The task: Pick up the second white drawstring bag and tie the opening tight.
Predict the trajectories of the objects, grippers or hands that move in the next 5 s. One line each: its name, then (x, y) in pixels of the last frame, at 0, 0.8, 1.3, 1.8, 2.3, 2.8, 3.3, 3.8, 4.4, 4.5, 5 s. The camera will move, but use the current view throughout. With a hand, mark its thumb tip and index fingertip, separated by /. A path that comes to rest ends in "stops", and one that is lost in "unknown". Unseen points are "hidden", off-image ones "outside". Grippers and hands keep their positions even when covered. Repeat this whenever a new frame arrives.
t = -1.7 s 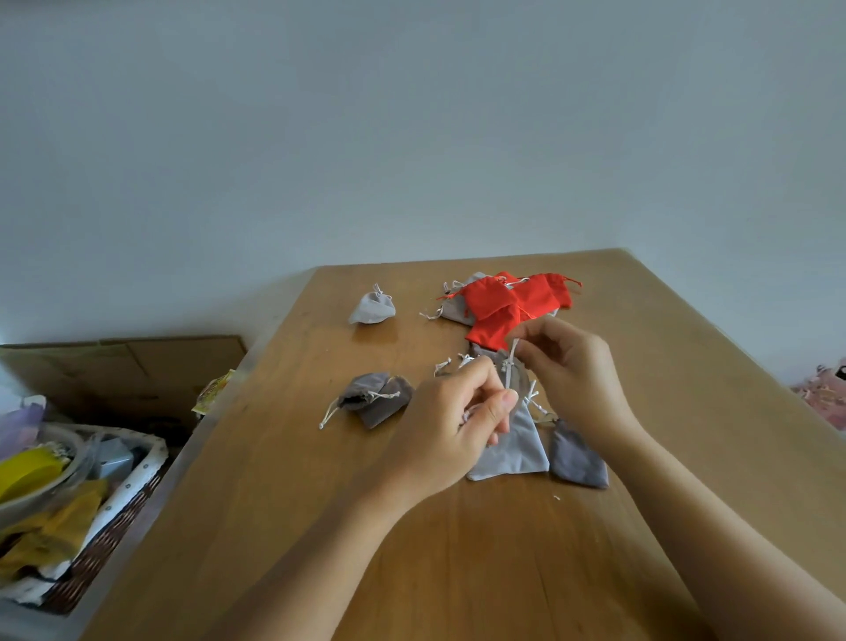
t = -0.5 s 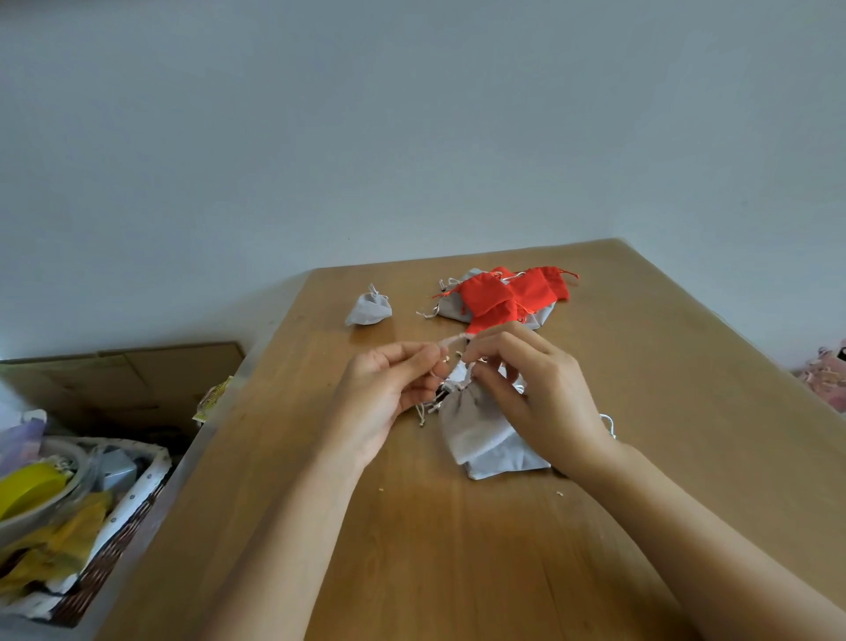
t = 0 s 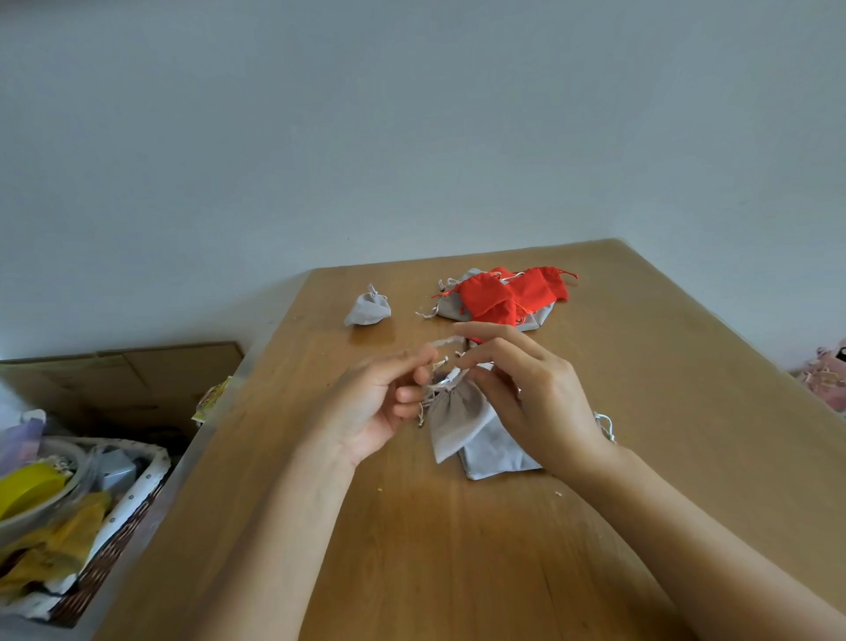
light grey-white drawstring bag: (456, 418) (460, 409) (476, 397) (493, 382) (485, 335) (490, 387) (504, 399) (508, 420) (473, 446) (482, 448) (496, 449)
left hand: (436, 354)/(438, 363) (462, 373)/(467, 393) (453, 354)/(459, 385) (446, 359)/(460, 371) (450, 370)/(454, 358) (459, 404)/(457, 386) (467, 382)/(472, 373) (462, 375)/(469, 361) (465, 364)/(471, 360) (469, 368)/(477, 361) (478, 375)/(478, 369)
right hand: (477, 364)/(466, 365) (467, 369)/(453, 361) (463, 369)/(465, 363) (468, 356)/(474, 363) (458, 372)/(463, 378) (453, 391)/(460, 382) (469, 384)/(486, 383) (464, 375)/(486, 379) (481, 375)/(465, 373) (486, 379)/(473, 377) (487, 395)/(486, 388)

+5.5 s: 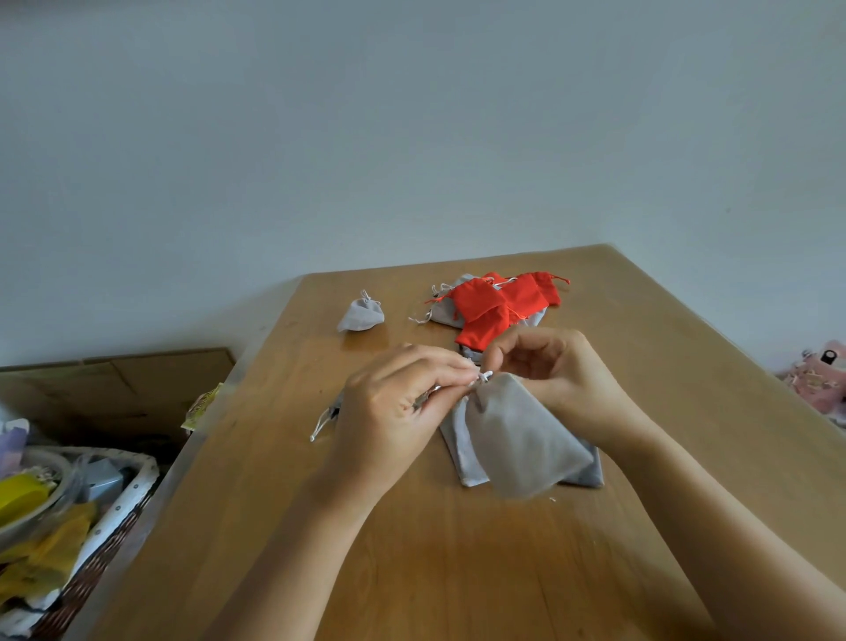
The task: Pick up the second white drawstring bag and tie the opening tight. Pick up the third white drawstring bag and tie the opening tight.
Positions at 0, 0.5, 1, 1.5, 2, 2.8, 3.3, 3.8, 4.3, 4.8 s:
light grey-white drawstring bag: (520, 437) (518, 401) (522, 409) (499, 413) (488, 417) (462, 410) (517, 356) (355, 304) (371, 318) (375, 312)
left hand: (468, 371)/(463, 372) (465, 365)/(463, 370) (487, 386)/(477, 391) (456, 351)/(455, 358) (441, 356)/(433, 365) (441, 339)/(450, 359) (483, 373)/(484, 368) (340, 306)/(341, 304) (353, 324)/(347, 328) (357, 315)/(350, 319)
right hand: (485, 383)/(486, 376) (497, 359)/(507, 356) (506, 369)/(527, 359) (503, 363)/(497, 357) (458, 366)/(467, 362) (467, 365)/(512, 376) (477, 343)/(511, 334) (497, 367)/(492, 360) (493, 368)/(491, 364) (473, 376)/(479, 371)

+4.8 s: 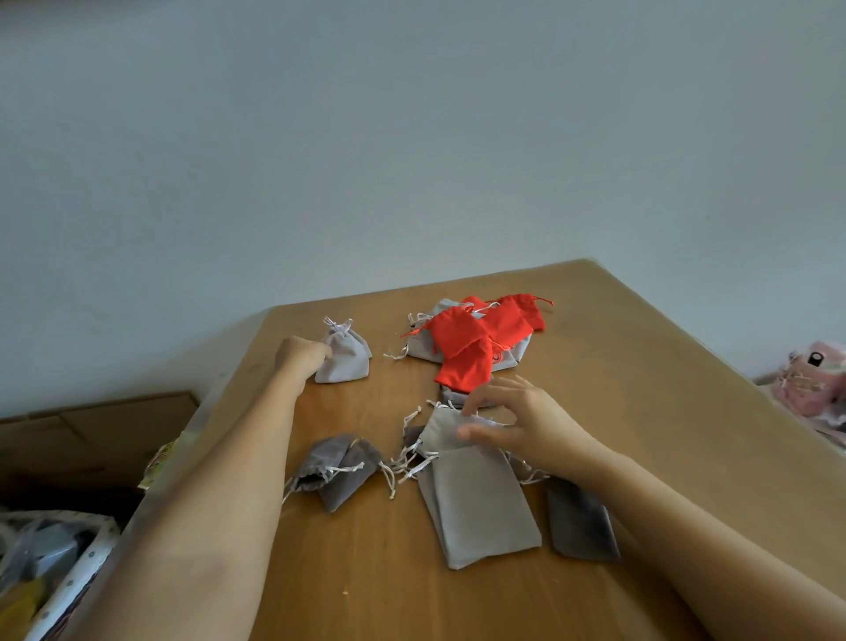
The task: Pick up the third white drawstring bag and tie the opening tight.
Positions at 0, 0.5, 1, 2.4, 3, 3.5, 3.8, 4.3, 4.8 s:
light grey-white drawstring bag: (342, 358) (330, 385) stops
light grey-white drawstring bag: (482, 502) (466, 485) (461, 475) (432, 456) (427, 480) (449, 518) (439, 517) (448, 504) (445, 522)
left hand: (327, 354)/(319, 358) (379, 338)/(384, 341) (432, 402)/(448, 393) (334, 406)/(342, 423) (406, 441)/(412, 450) (449, 489)/(465, 479) (436, 461)/(443, 490) (425, 465)/(443, 459) (423, 450)/(428, 443)
right hand: (455, 430)/(462, 421) (461, 449)/(477, 443) (462, 433)/(479, 440) (462, 449)/(442, 453) (470, 467)/(456, 471) (443, 477)/(442, 448) (424, 498)/(431, 448) (430, 483)/(437, 472) (430, 467)/(435, 491)

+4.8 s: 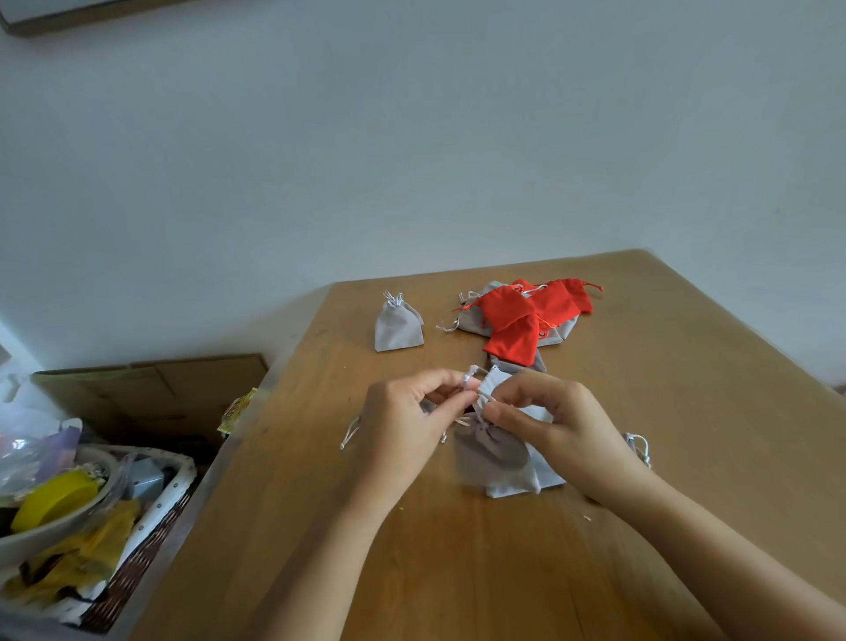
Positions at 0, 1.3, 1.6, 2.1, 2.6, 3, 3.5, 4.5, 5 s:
light grey-white drawstring bag: (492, 453) (525, 444) (511, 448) (512, 481) (512, 471) (513, 470) (513, 434) (474, 471) (477, 454)
left hand: (476, 391)/(481, 383) (480, 380)/(470, 403) (454, 355)/(460, 375) (511, 414)/(507, 448) (497, 385)/(488, 435) (494, 400)/(517, 421) (489, 417)/(493, 400) (493, 393)/(499, 390) (499, 397)/(488, 401)
right hand: (483, 402)/(486, 423) (567, 343)/(559, 361) (552, 339)/(536, 358) (495, 405)/(473, 401) (502, 410)/(486, 386) (515, 381)/(514, 382) (519, 390)/(514, 409) (503, 403)/(491, 418) (503, 403)/(503, 419)

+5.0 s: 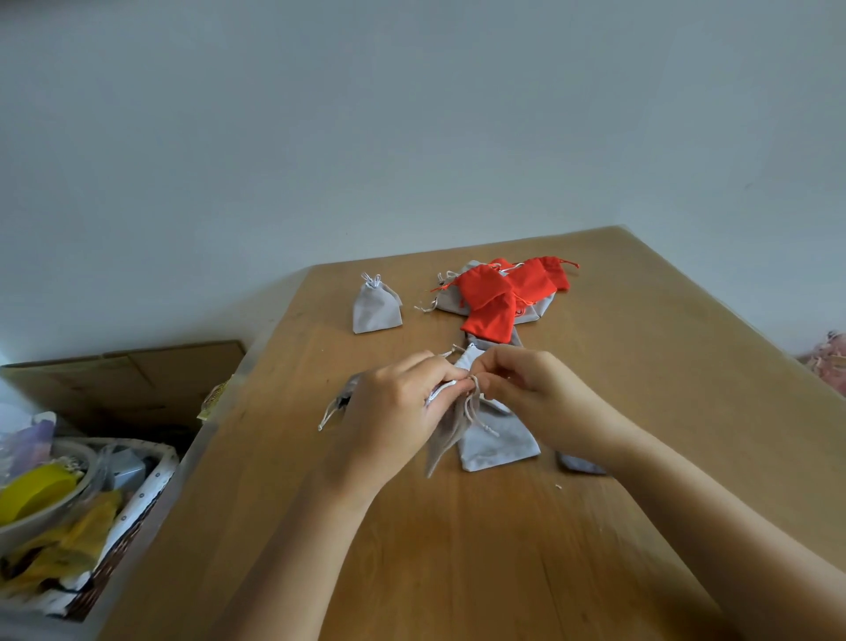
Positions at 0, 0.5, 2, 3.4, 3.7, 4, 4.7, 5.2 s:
light grey-white drawstring bag: (451, 430) (471, 423) (476, 397) (484, 385) (487, 404) (477, 430) (490, 426) (487, 443)
left hand: (471, 373)/(461, 377) (465, 378)/(454, 392) (446, 362)/(446, 379) (489, 393)/(486, 410) (464, 373)/(462, 395) (468, 372)/(440, 394) (456, 384)/(467, 376) (453, 399)/(472, 411)
right hand: (476, 379)/(476, 395) (497, 363)/(503, 377) (486, 378)/(470, 340) (494, 371)/(493, 371) (507, 355)/(505, 356) (487, 367)/(486, 369) (482, 372)/(474, 372) (473, 387)/(465, 391)

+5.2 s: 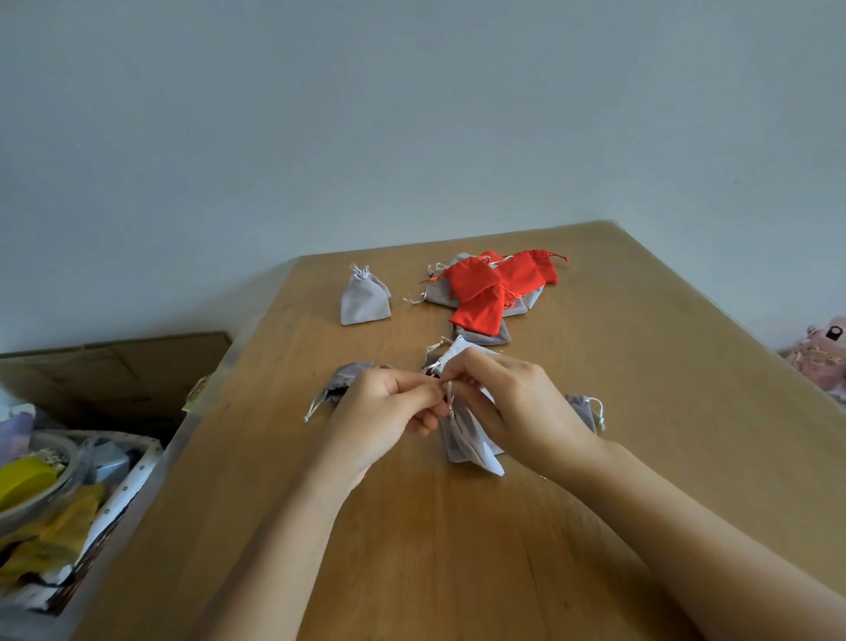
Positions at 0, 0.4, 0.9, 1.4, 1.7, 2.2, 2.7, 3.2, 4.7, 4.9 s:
light grey-white drawstring bag: (472, 434) (458, 442) (433, 368) (486, 373) (523, 412) (519, 415) (499, 418) (484, 442) (494, 434) (482, 441)
left hand: (439, 390)/(457, 402) (463, 405)/(468, 409) (445, 361)/(445, 362) (468, 402)/(459, 386) (467, 387)/(471, 377) (460, 377)/(466, 364) (437, 372)/(447, 363) (446, 363)/(451, 366) (465, 388)/(452, 393) (451, 381)/(438, 387)
right hand: (459, 378)/(451, 382) (444, 390)/(451, 397) (454, 388)/(454, 393) (466, 367)/(444, 334) (472, 381)/(465, 385) (462, 383)/(471, 389) (449, 377)/(459, 385) (470, 378)/(452, 375) (502, 398)/(497, 391) (481, 390)/(482, 387)

